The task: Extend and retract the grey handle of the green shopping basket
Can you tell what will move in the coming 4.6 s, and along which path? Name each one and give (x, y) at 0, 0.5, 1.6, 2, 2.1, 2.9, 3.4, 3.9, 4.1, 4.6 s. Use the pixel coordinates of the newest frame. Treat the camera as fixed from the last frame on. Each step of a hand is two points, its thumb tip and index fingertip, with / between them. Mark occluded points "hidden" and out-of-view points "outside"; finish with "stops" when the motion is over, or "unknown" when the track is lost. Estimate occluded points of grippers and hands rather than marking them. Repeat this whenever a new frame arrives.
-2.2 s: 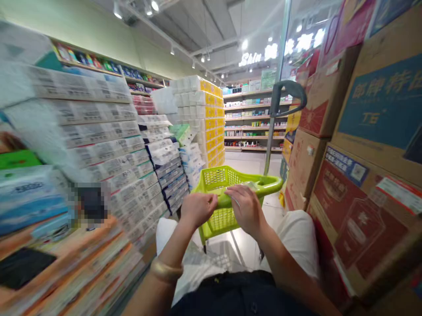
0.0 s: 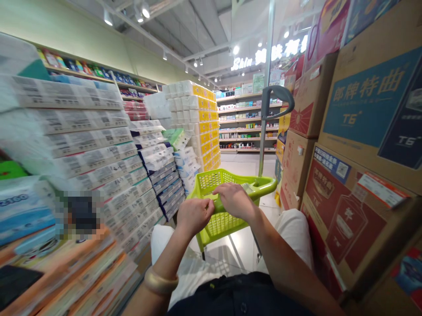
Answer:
right hand: (220, 194)/(212, 195) (225, 190)/(218, 191) (240, 189)/(232, 186) (241, 191)/(232, 187) (244, 190)/(235, 186) (239, 194)/(229, 190) (242, 192)/(233, 188) (244, 192)/(235, 187) (236, 197)/(225, 194) (235, 197)/(225, 193)

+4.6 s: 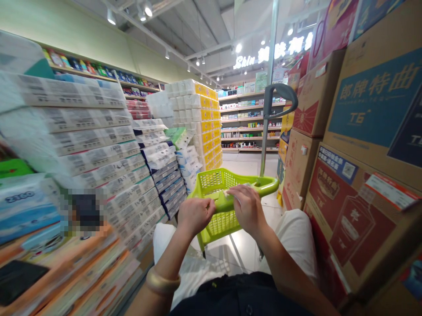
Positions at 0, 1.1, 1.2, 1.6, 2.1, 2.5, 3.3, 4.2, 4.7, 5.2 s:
green shopping basket cart with grey handle: (227, 204) (227, 203) (227, 203) (227, 204) (228, 202) (228, 202) (225, 203) (217, 203) stops
left hand: (213, 201)/(209, 212) (213, 201)/(208, 211) (214, 201)/(209, 211) (214, 201)/(209, 211) (215, 201)/(210, 211) (215, 201)/(210, 212) (211, 201)/(205, 213) (223, 194)/(225, 191) stops
right hand: (238, 196)/(227, 193) (238, 193)/(228, 190) (240, 192)/(230, 188) (240, 189)/(231, 186) (237, 189)/(230, 186) (235, 191)/(228, 188) (240, 192)/(231, 188) (239, 194)/(231, 190) (247, 191)/(239, 187) (251, 192)/(243, 186)

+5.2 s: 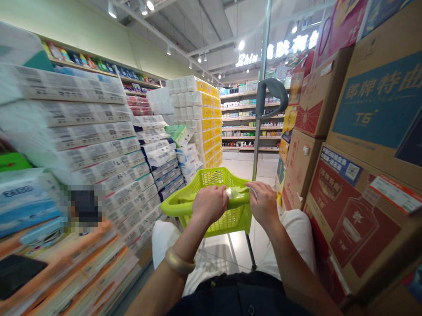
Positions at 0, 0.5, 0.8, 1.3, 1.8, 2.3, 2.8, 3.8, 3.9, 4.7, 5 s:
small white-grey wiping cloth: (253, 193) (254, 193) (241, 201) (243, 202) (244, 201) (245, 200) (251, 197) (261, 191) (254, 198) (258, 195) (249, 206)
left hand: (226, 192)/(224, 190) (220, 193)/(221, 190) (217, 193)/(219, 189) (213, 194)/(216, 190) stops
right hand: (252, 191)/(244, 185) (252, 190)/(244, 185) (240, 196)/(230, 194) (241, 198)/(232, 194) (242, 197)/(233, 194) (243, 197)/(234, 193) (248, 194)/(240, 190) (257, 190)/(249, 185) (252, 195)/(243, 191) (255, 193)/(248, 188) (247, 202)/(238, 198)

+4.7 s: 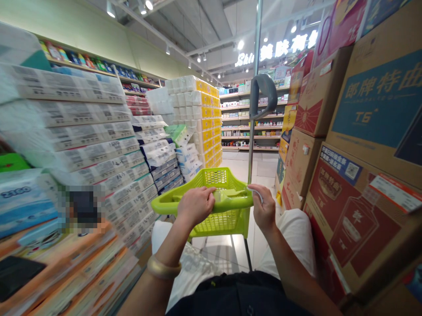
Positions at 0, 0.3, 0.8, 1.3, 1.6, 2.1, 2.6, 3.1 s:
small white-grey wiping cloth: (258, 195) (249, 206) (251, 201) (254, 195) (248, 205) (245, 207) (236, 208) (238, 208)
left hand: (212, 195)/(215, 190) (211, 195)/(215, 191) (209, 195)/(213, 191) (209, 195)/(213, 190) (208, 196)/(213, 191) (201, 196)/(205, 193) (227, 208)/(225, 207) (229, 213)/(219, 215)
right hand: (255, 193)/(248, 188) (246, 202)/(238, 198) (247, 198)/(240, 194) (250, 193)/(243, 190) (245, 200)/(236, 197) (243, 203)/(235, 201) (233, 207)/(225, 204) (236, 207)/(229, 204)

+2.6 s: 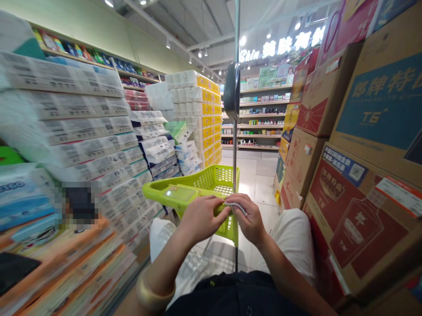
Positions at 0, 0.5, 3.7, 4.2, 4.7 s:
small white-grey wiping cloth: (237, 207) (239, 207) (229, 199) (224, 203) (224, 199)
left hand: (228, 207)/(226, 206) (229, 213)/(219, 214) unknown
right hand: (234, 206)/(226, 204) (237, 207)/(229, 203) (227, 199)/(221, 197) (222, 204)/(216, 200) (223, 202)/(221, 197)

